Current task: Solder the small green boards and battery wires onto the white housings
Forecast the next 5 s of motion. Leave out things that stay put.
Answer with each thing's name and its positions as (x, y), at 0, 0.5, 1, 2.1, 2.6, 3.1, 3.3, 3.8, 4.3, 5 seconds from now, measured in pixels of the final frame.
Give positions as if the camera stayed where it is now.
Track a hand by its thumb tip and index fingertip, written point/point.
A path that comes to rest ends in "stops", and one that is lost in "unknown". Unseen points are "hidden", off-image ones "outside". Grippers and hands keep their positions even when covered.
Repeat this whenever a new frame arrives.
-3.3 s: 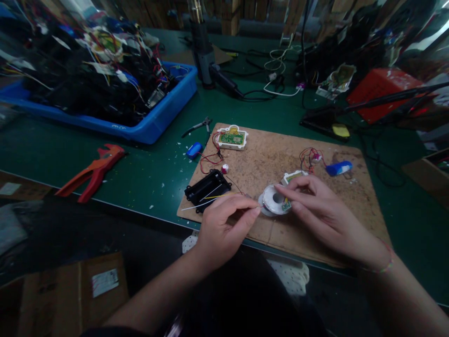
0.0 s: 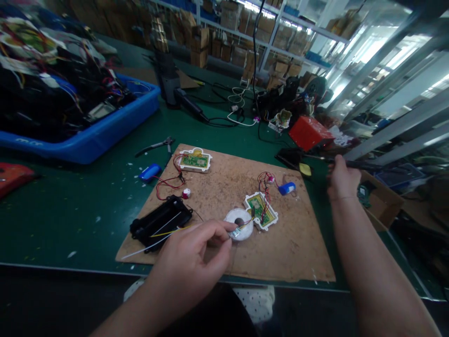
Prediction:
black and red soldering iron: (340, 162) (341, 195) (299, 236) (286, 236) (288, 235) (293, 220) (274, 226) (273, 228) stops
left hand: (225, 240)/(227, 251) (224, 242)/(226, 251) (224, 242)/(223, 253) (226, 241)/(225, 249) (225, 242)/(226, 250) (225, 241)/(226, 249) (225, 241)/(227, 248) (200, 246)/(197, 237) (217, 237)/(223, 228) (226, 238)/(228, 239)
right hand: (336, 153)/(330, 158) (355, 190)/(351, 195) (306, 224)/(303, 232) (290, 223)/(291, 232) (293, 224)/(294, 232) (293, 222)/(296, 207) (249, 228)/(266, 203) (241, 230)/(265, 199) (241, 231)/(263, 200) (241, 230)/(261, 200)

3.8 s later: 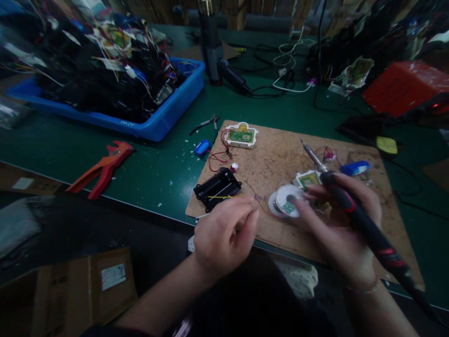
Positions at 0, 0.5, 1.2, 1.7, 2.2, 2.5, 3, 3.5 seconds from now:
black and red soldering iron: (351, 208) (354, 211) (350, 210) (349, 208) (380, 208) (371, 222) (364, 223) (363, 222)
left hand: (254, 214)/(253, 205) (272, 209)/(278, 201) (279, 212)/(283, 213) (283, 218)/(284, 221) (281, 216)/(282, 221) (280, 216)/(280, 223) (280, 216)/(280, 224) (279, 216)/(280, 226)
right hand: (295, 208)/(334, 174) (295, 208)/(331, 175) (295, 207)/(329, 175) (294, 208)/(331, 175) (423, 207)/(375, 200) (388, 214)/(379, 221) (369, 212)/(369, 221) (368, 213)/(369, 220)

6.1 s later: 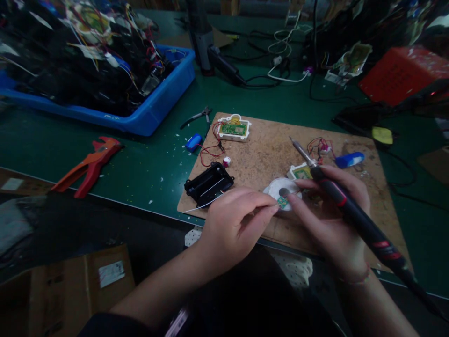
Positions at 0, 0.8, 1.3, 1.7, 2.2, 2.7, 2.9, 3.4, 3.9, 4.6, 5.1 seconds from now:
black and red soldering iron: (345, 203) (344, 201) (353, 207) (360, 212) (354, 212) (354, 212) (360, 211) (359, 207) (338, 204) stops
left hand: (275, 207)/(277, 209) (275, 212)/(272, 219) (273, 211)/(270, 218) (273, 211)/(269, 218) (272, 210)/(269, 219) (273, 211)/(268, 218) (273, 211)/(268, 218) (271, 212)/(269, 216) (249, 228)/(253, 221) (262, 206)/(263, 204) (268, 204)/(274, 206)

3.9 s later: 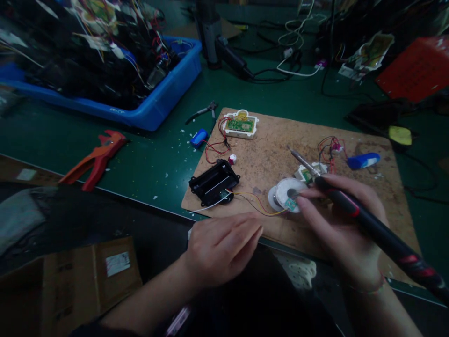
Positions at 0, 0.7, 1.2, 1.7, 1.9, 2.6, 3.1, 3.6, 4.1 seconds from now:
black and red soldering iron: (352, 209) (354, 212) (354, 210) (355, 212) (354, 211) (392, 203) (389, 227) (372, 224) (373, 223)
left hand: (254, 229)/(259, 222) (269, 208)/(271, 205) (276, 206)/(282, 208) (267, 204)/(267, 204) (278, 208)/(279, 212) (282, 212)/(281, 216) stops
right hand: (296, 204)/(322, 176) (297, 204)/(324, 176) (297, 203)/(322, 177) (297, 202)/(322, 177) (297, 202)/(322, 177) (372, 199)/(377, 173) (414, 217)/(386, 221) (375, 210)/(366, 221) (381, 209)/(370, 220)

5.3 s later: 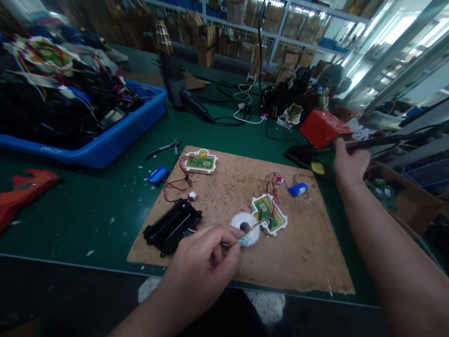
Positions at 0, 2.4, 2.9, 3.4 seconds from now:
black and red soldering iron: (358, 144) hidden hidden (337, 148)
black plastic case with wires: (173, 227) (66, 110) hidden hidden

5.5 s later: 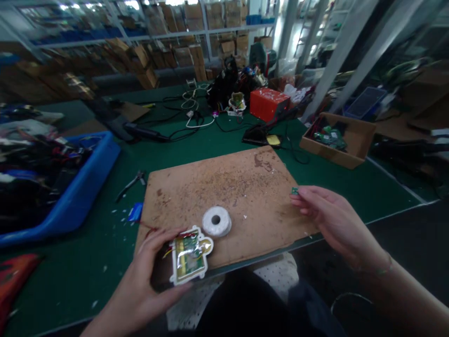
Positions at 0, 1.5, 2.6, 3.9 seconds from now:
white housing with circuit board and blue battery: (189, 255) (174, 253) (166, 259) (168, 237)
small green board: (295, 191) (211, 225) stops
left hand: (184, 276)/(176, 232) (188, 273)/(179, 229) (174, 261)/(171, 246) (194, 238)/(202, 231)
right hand: (300, 188)/(295, 192) (210, 225)/(218, 222) (240, 209)/(253, 198) (244, 209)/(255, 199)

